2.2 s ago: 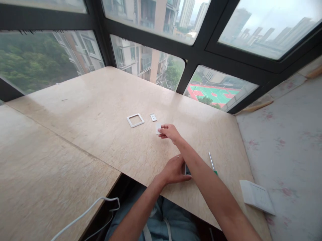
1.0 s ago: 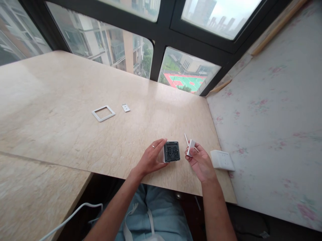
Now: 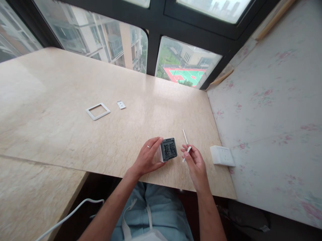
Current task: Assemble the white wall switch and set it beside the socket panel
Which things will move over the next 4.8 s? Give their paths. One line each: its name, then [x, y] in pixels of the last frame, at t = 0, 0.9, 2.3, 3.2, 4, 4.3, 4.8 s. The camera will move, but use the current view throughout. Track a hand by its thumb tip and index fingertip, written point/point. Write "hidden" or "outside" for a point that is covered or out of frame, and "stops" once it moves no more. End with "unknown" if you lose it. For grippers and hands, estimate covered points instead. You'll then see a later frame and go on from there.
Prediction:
switch body with black mechanism: [168, 149] [172, 159] [173, 160] [172, 159] [172, 158] [171, 157] [170, 154]
white rocker button: [187, 153] [179, 150] [180, 155] [178, 157] [177, 157] [176, 155] [175, 152]
left hand: [164, 159]/[163, 138] [171, 170]/[174, 150] [173, 172]/[174, 151] [168, 169]/[172, 147] [168, 168]/[172, 147] [169, 168]/[169, 143] [169, 167]/[167, 140]
right hand: [185, 152]/[187, 145] [178, 155]/[180, 147] [179, 157]/[180, 151] [177, 156]/[176, 149] [176, 155]/[176, 149] [177, 155]/[179, 144] [175, 158]/[174, 148]

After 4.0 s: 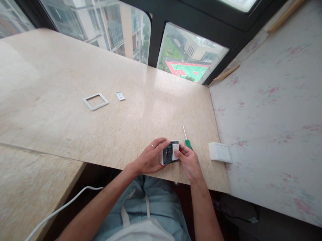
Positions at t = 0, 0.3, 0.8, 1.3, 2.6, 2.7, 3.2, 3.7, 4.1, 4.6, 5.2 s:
switch body with black mechanism: [171, 153] [169, 151] [169, 149] [169, 149] [169, 148] [168, 146] [171, 150] stops
white rocker button: [120, 96] [120, 96] [120, 96] [120, 96] [120, 96] [120, 96] [120, 96] [120, 96] [120, 96] [117, 94] [126, 108]
left hand: [166, 162]/[171, 141] [167, 162]/[168, 138] [167, 161]/[166, 134] [165, 159]/[166, 135] [165, 158]/[165, 134] [166, 159]/[164, 133] [167, 165]/[166, 134] [129, 104]/[126, 96] [122, 99]/[118, 93] [119, 100]/[120, 94] [129, 105]/[131, 105]

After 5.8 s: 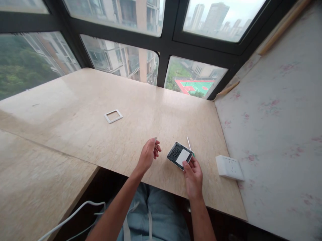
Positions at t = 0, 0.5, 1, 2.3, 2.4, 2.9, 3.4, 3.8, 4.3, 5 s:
switch body with black mechanism: [180, 156] [178, 154] [178, 152] [178, 153] [178, 153] [177, 153] [175, 152] stops
white rocker button: [183, 157] [179, 156] [177, 155] [179, 155] [180, 155] [178, 154] [174, 154] [173, 153] [169, 153] [169, 152]
white rocker button: [155, 143] [164, 150] [167, 178] [153, 149] [153, 149] [156, 147] [160, 143] [167, 147] [163, 145] [166, 146]
left hand: [154, 137]/[159, 144] [162, 146]/[165, 146] [164, 152]/[166, 148] [155, 148]/[156, 147] [155, 145]/[157, 148] [158, 142]/[162, 147] [160, 144]/[161, 145] [167, 150]/[166, 145] [163, 149]/[164, 144] [166, 149]/[165, 143]
right hand: [184, 160]/[188, 153] [181, 158]/[185, 152] [178, 158]/[184, 152] [181, 157]/[184, 152] [181, 157]/[184, 152] [180, 157]/[183, 152] [175, 158]/[181, 152] [172, 159]/[179, 154] [168, 161]/[177, 155] [167, 160]/[177, 155]

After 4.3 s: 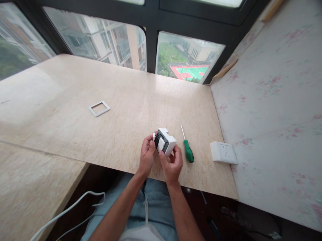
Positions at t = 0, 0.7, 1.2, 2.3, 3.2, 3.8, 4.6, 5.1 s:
white rocker button: [161, 144] [161, 143] [164, 143] [163, 142] [165, 144] [167, 146] [165, 144] [164, 144]
white rocker button: [154, 137] [157, 137] [159, 137] [160, 137] [160, 139] [159, 141] [159, 140] [157, 141]
left hand: [154, 140]/[155, 135] [157, 140]/[157, 134] [158, 141]/[159, 133] [158, 139]/[160, 133] [161, 142]/[159, 134] [160, 141]/[160, 133] [158, 143]/[158, 134] [156, 146]/[157, 142]
right hand: [161, 152]/[170, 145] [159, 151]/[169, 145] [163, 150]/[171, 143] [161, 150]/[171, 144] [164, 150]/[171, 143] [170, 149]/[173, 143] [167, 147]/[170, 142] [165, 149]/[171, 142]

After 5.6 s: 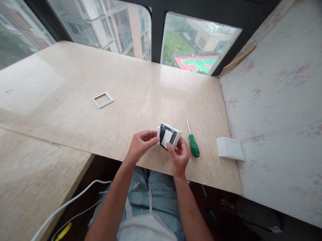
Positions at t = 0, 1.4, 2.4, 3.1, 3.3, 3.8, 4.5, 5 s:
switch body with black mechanism: [170, 137] [169, 137] [164, 142] [167, 141] [164, 141] [165, 142] [165, 140] [166, 140]
white rocker button: [167, 138] [164, 138] [166, 145] [172, 141] [168, 143] [169, 144] [170, 139] [170, 137]
white rocker button: [158, 132] [160, 134] [157, 142] [163, 140] [160, 143] [161, 145] [162, 138] [162, 137]
left hand: [161, 138]/[158, 134] [161, 140]/[160, 135] [160, 149]/[162, 132] [163, 142]/[161, 131] [161, 136]/[160, 133] [162, 136]/[162, 135] [165, 144]/[159, 128] [164, 146]/[158, 125]

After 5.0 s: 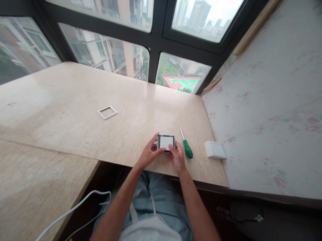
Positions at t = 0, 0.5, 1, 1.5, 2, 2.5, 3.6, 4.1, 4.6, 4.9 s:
switch body with black mechanism: [166, 144] [166, 144] [165, 144] [166, 144] [172, 148] [170, 147] hidden hidden [166, 152] [171, 149]
white rocker button: [170, 142] [169, 142] [169, 143] [170, 142] [175, 148] [174, 147] hidden hidden hidden [175, 148]
white rocker button: [163, 142] [163, 142] [163, 143] [163, 141] [169, 146] [168, 146] hidden hidden hidden [169, 148]
white square switch frame: [108, 112] [108, 112] [108, 112] [108, 112] [108, 112] [108, 112] [108, 114] [106, 116] [127, 117] [158, 123]
left hand: [165, 149]/[158, 133] [162, 146]/[158, 133] [161, 145]/[158, 133] [164, 144]/[158, 133] [168, 157]/[166, 138] [168, 156]/[166, 138] unknown
right hand: [170, 144]/[169, 138] [169, 144]/[168, 138] [171, 144]/[169, 137] [171, 143]/[169, 139] [177, 148]/[174, 144] [176, 153]/[176, 145] [106, 124]/[106, 120] [106, 123]/[104, 122] [126, 127]/[124, 127] [160, 133]/[151, 129]

